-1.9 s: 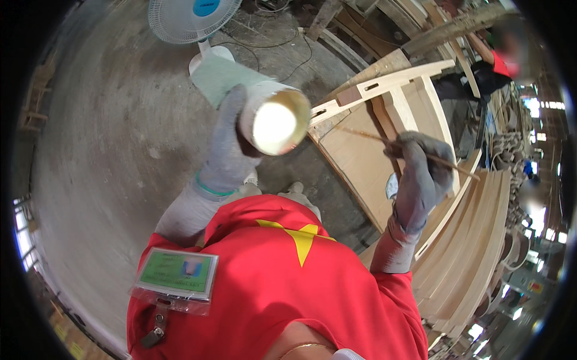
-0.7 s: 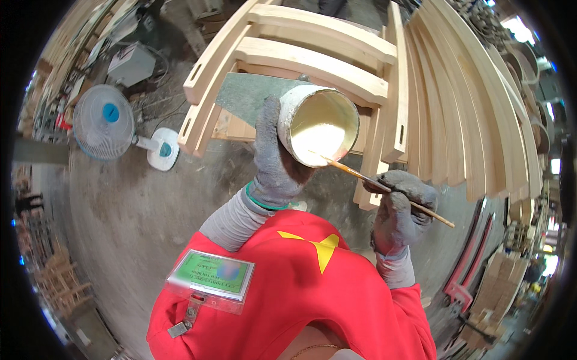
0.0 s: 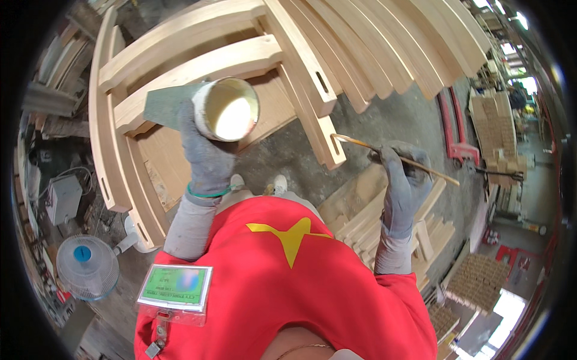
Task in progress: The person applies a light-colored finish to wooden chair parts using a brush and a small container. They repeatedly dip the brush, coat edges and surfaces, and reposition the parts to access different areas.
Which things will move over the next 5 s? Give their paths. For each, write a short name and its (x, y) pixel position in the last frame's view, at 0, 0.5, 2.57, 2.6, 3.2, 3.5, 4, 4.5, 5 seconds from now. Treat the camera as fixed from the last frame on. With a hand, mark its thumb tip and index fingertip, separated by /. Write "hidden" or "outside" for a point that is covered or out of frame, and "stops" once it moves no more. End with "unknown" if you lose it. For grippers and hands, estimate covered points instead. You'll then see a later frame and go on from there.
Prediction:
white glue cup: (226, 110) (223, 112) (205, 117) (203, 117) (198, 122) (207, 117) (213, 126) (276, 140) (389, 154)
thin wooden brush: (395, 158) (378, 158) (357, 136) (356, 141) (362, 148) (358, 123) (363, 184) (393, 172) (452, 197)
flat gray-green scraper: (169, 105) (170, 102) (153, 112) (152, 113) (147, 121) (154, 114) (160, 121) (225, 105) (373, 115)
left hand: (194, 107)/(209, 84) (188, 105)/(210, 89) (234, 124)/(197, 97) (232, 124)/(195, 98) (209, 124)/(190, 103) (227, 124)/(198, 100) (236, 131)/(207, 106) (246, 123)/(269, 111) (389, 155)/(385, 126)
right hand: (385, 153)/(390, 147) (366, 154)/(369, 156) (344, 136)/(345, 137) (344, 140)/(346, 141) (350, 150)/(350, 146) (346, 134)/(343, 130) (360, 184)/(357, 179) (381, 173)/(391, 168) (448, 196)/(454, 196)

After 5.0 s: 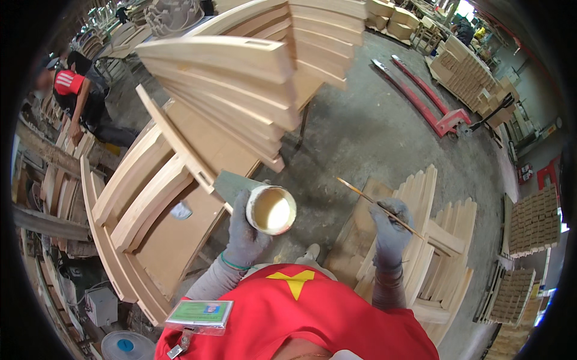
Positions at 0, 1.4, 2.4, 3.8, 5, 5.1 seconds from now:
white glue cup: (271, 210) (347, 48) (330, 76) (334, 162) (336, 171) (338, 170)
thin wooden brush: (380, 207) (381, 43) (361, 49) (226, 1) (227, 5) outside
flat gray-green scraper: (234, 188) (315, 40) (350, 110) (349, 196) (354, 207) (355, 206)
left hand: (266, 212)/(258, 187) (328, 38)/(330, 37) (346, 93)/(311, 86) (340, 183)/(314, 163) (348, 190)/(315, 175) (349, 190)/(314, 173)
right hand: (373, 209)/(382, 205) (378, 48)/(380, 41) (360, 46)/(358, 45) outside/(211, 3) (233, 9)/(221, 22) (236, 7)/(224, 17)

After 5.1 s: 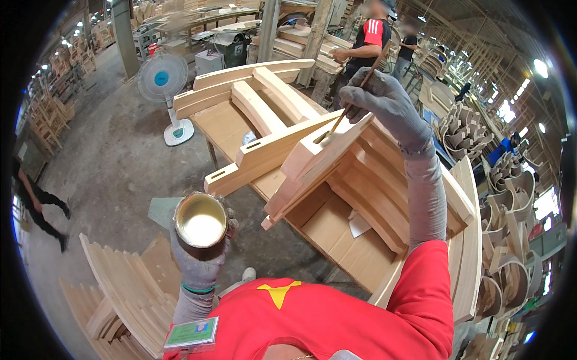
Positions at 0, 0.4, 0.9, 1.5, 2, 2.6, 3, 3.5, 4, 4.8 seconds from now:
white glue cup: (201, 220) (200, 218) (200, 218) (286, 232) (400, 271) (427, 269) (422, 270) (412, 267) (404, 262) (400, 256)
thin wooden brush: (360, 87) (359, 84) (349, 83) (422, 163) (445, 320) (436, 324) (449, 329) (510, 308) (513, 299) (510, 288)
flat gray-green scraper: (162, 211) (161, 208) (159, 206) (235, 202) (380, 223) (409, 229) (412, 234) (412, 232) (402, 225) (398, 220)
left hand: (177, 214)/(204, 197) (175, 212)/(196, 195) (176, 210)/(200, 192) (286, 230)/(289, 201) (395, 248)/(409, 233) (418, 244)/(433, 242) (421, 249)/(431, 246) (413, 254)/(421, 249) (404, 238)/(415, 242) (398, 231)/(411, 237)
right hand: (342, 90)/(342, 93) (342, 90)/(343, 94) (338, 87)/(335, 91) (439, 163)/(438, 150) (439, 323)/(454, 318) (430, 328)/(438, 325) (450, 333)/(455, 331) (513, 300)/(508, 302) (514, 290)/(507, 293) (511, 279)/(502, 285)

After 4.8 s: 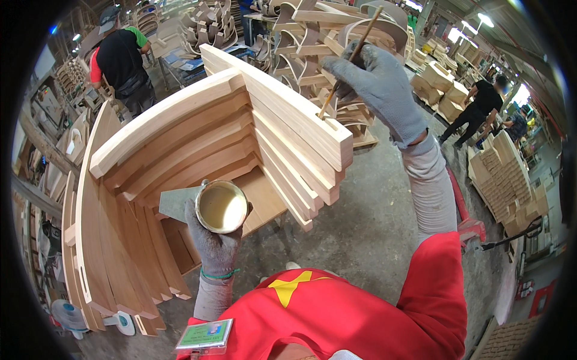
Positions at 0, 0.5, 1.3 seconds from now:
white glue cup: (222, 206) (215, 207) (209, 215)
thin wooden brush: (350, 63) (336, 66) (335, 69)
flat gray-green scraper: (177, 202) (171, 204) (166, 212)
left hand: (188, 205)/(205, 185) (183, 207)/(199, 187) (196, 213)/(196, 193)
right hand: (331, 60)/(338, 73) (321, 73)/(340, 77) (322, 74)/(333, 78)

